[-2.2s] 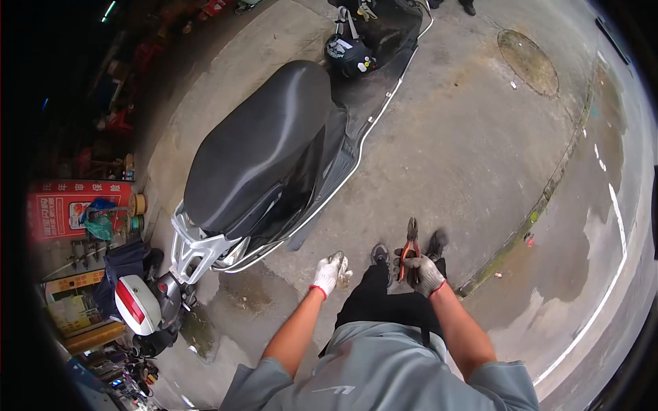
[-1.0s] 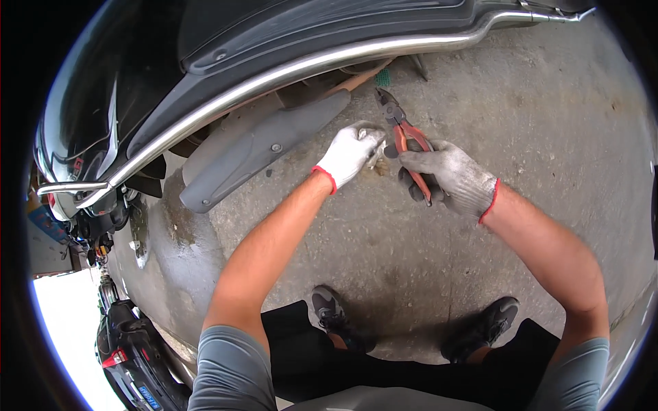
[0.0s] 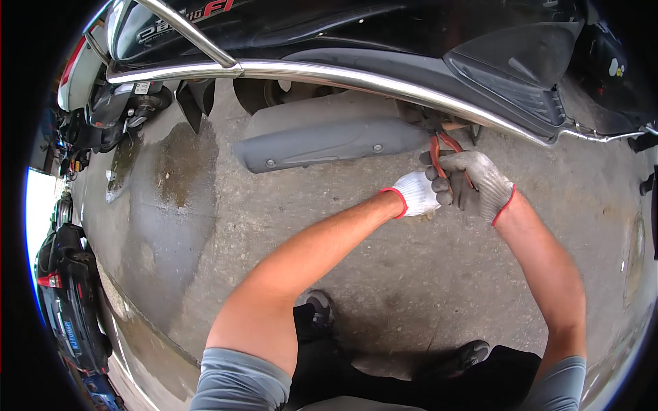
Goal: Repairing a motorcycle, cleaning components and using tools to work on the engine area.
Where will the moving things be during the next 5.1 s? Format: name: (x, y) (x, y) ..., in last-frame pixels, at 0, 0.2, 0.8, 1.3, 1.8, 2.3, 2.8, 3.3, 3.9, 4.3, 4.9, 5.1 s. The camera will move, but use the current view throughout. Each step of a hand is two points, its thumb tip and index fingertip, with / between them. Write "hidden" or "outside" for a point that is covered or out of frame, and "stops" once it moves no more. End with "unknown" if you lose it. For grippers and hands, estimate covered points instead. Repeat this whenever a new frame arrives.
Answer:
red-handled pliers: (444, 146) (448, 136) (471, 223) (462, 235) stops
dirty white rag: (436, 200) (438, 203) (441, 206) (478, 207) (475, 203) (474, 203) (473, 200) (472, 197) (472, 196) stops
left hand: (438, 200)/(437, 191) (447, 200)/(438, 196) (451, 185)/(447, 200) (462, 170)/(452, 163) (421, 104)/(409, 85) (420, 105)/(412, 81) (418, 110)/(407, 87) (416, 107)/(404, 86) (415, 109)/(406, 86) (417, 107)/(405, 84) (420, 112)/(408, 89) (422, 108)/(410, 83)
right hand: (440, 162)/(430, 163) (454, 154)/(449, 157) (477, 218)/(481, 208) (486, 198)/(483, 190) stops

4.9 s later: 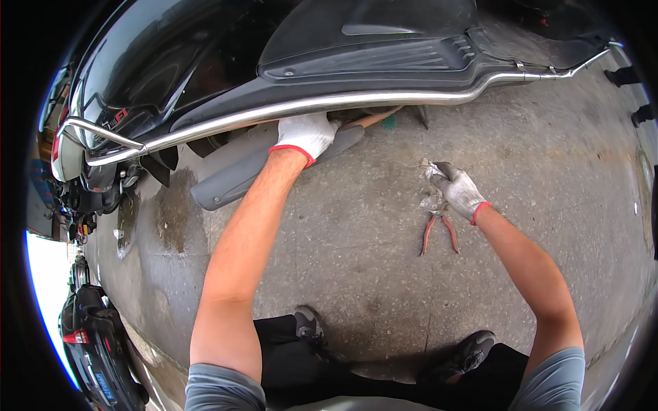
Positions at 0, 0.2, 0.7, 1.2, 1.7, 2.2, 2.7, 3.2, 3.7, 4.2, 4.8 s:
dirty white rag: (432, 183) (434, 182) (439, 180) (436, 160) (428, 176) (397, 198) (406, 228) (388, 226) (419, 230) (431, 219) (461, 196)
oil dipstick: hidden hidden (312, 125) (369, 175) (383, 186) (379, 198) (381, 214) (371, 229) (396, 214) (409, 217) (401, 235)
left hand: (338, 116)/(323, 99) (338, 112)/(323, 92) (318, 124)/(301, 112) (347, 171)/(348, 183) (363, 184)/(364, 190) (377, 195)/(381, 206) (377, 207)/(378, 206) (370, 214)/(361, 236) (388, 212)/(387, 209) (407, 211)/(402, 232) (386, 224)/(396, 218)

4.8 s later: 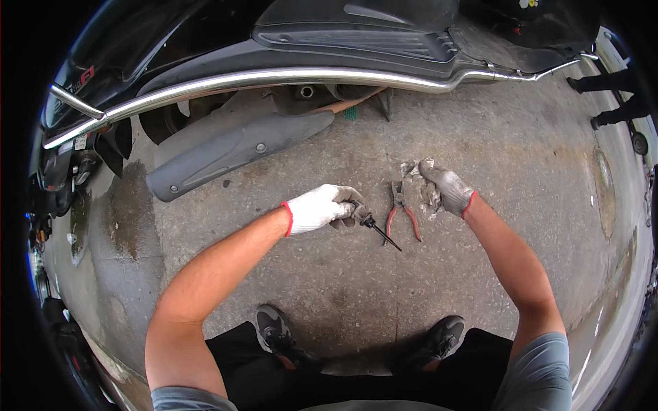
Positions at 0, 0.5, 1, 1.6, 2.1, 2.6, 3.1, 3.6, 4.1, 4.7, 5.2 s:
dirty white rag: (427, 185) (373, 193) (381, 200) (383, 172) (324, 97) (332, 94) (332, 103) (330, 95) (323, 94) (349, 107) (387, 166)
oil dipstick: (370, 223) (376, 218) (348, 205) (367, 211) (379, 231) (378, 232) (373, 234) (373, 235) (377, 235) (371, 234) (360, 234)
left hand: (356, 211)/(364, 206) (364, 205)/(372, 200) (339, 192)/(347, 191) (358, 200)/(362, 204) (362, 214)/(361, 219) (363, 216)/(364, 219) (358, 217)/(360, 219) (361, 219)/(365, 220) (367, 218)/(370, 220) (359, 218)/(360, 219) (346, 218)/(352, 214)
right hand: (423, 165)/(412, 175) (379, 217)/(371, 180) (407, 195)/(399, 188) (388, 128)/(381, 122) (351, 117)/(328, 94) (347, 112)/(349, 104) (347, 116)/(339, 107) (348, 111)/(340, 98) (341, 108)/(334, 97) (364, 118)/(356, 109) (391, 156)/(388, 154)

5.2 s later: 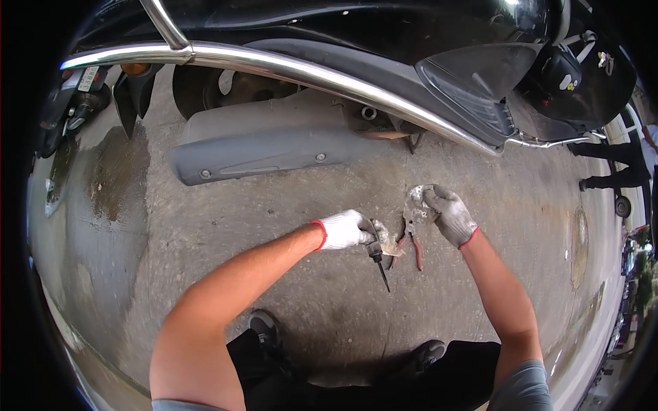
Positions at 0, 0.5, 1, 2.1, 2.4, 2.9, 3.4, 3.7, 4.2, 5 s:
dirty white rag: (416, 201) (408, 232) (405, 233) (394, 234) (392, 244) (391, 247) (391, 248) (388, 246) (384, 243) (410, 238)
crumpled stained rag scrap: (388, 241) (387, 237) (368, 233) (356, 213) stops
oil dipstick: (377, 258) (381, 263) (357, 259) hidden hidden hidden hidden hidden (359, 246) (370, 243)
left hand: (369, 241)/(371, 238) (376, 244)/(379, 241) (351, 245)/(349, 242) (394, 218)/(395, 213) (397, 219)/(401, 208) (395, 224)/(395, 219) (396, 226)/(400, 224) (381, 232)/(383, 226) (340, 219)/(339, 215) (357, 243)/(356, 235)
right hand: (424, 194)/(417, 190) (421, 222)/(411, 216) (435, 223)/(425, 217) (411, 217)/(404, 204) (411, 155)/(409, 142) (385, 134)/(382, 126) (385, 133)/(381, 128) (392, 137)/(390, 131) (405, 231)/(401, 220) (419, 235)/(417, 225)

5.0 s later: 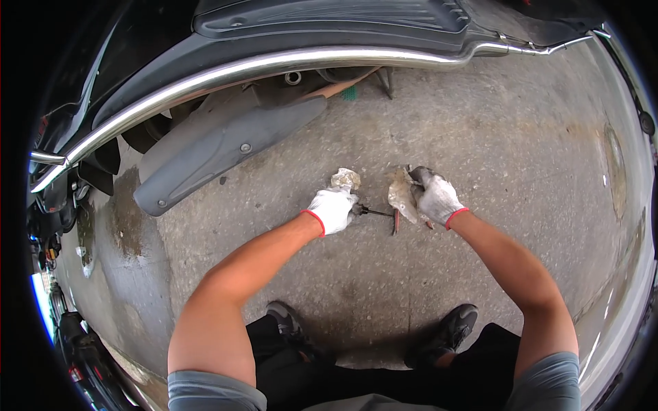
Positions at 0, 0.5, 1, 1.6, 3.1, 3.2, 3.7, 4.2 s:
dirty white rag: (403, 195) (388, 235) (381, 223) (440, 177) hidden hidden hidden hidden
left hand: (351, 213)/(351, 204) (371, 227)/(371, 221) (366, 232)/(364, 240) (360, 220)/(360, 208) (182, 354)/(178, 348) (178, 373)/(179, 366) (645, 215)/(628, 203) (644, 123)/(636, 121)
right hand: (416, 188)/(412, 177) (392, 236)/(396, 224) (392, 235)/(403, 226) (434, 170)/(438, 174) (509, 379)/(504, 381) outside (576, 385)/(574, 381) (642, 298)/(639, 299)

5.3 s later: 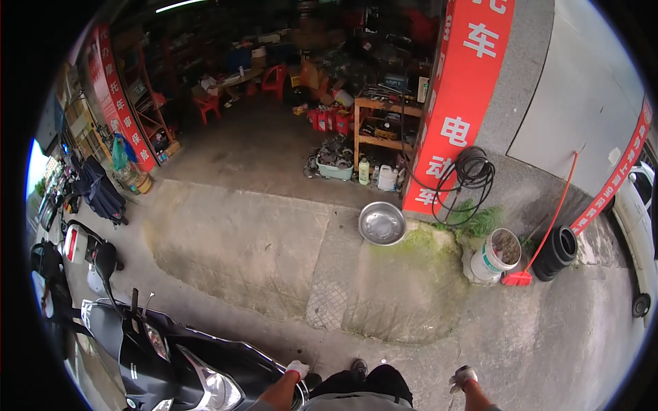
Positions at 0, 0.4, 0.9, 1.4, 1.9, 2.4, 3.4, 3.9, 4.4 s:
dirty white rag: (455, 384) (431, 294) (390, 183) (381, 183) (372, 184) (363, 184) (321, 124) (349, 95) (381, 109)
metal wrenches: hidden hidden hidden hidden (389, 98) (372, 93) (306, 83) (346, 54) (371, 50)
left hand: (313, 370)/(310, 367) (321, 292)/(322, 298) (320, 166)/(319, 167) (384, 95)/(386, 92) (390, 101)/(393, 100) (368, 92)/(369, 91) (308, 84)/(305, 87) (348, 57)/(347, 59) (377, 48)/(378, 49)
right hand: (454, 382)/(457, 382) (426, 326)/(427, 335) (387, 172)/(388, 180) (382, 212)/(376, 214) (350, 202)/(345, 198) (371, 183)/(367, 181) (329, 123)/(326, 124) (359, 92)/(359, 94) (387, 109)/(387, 112)

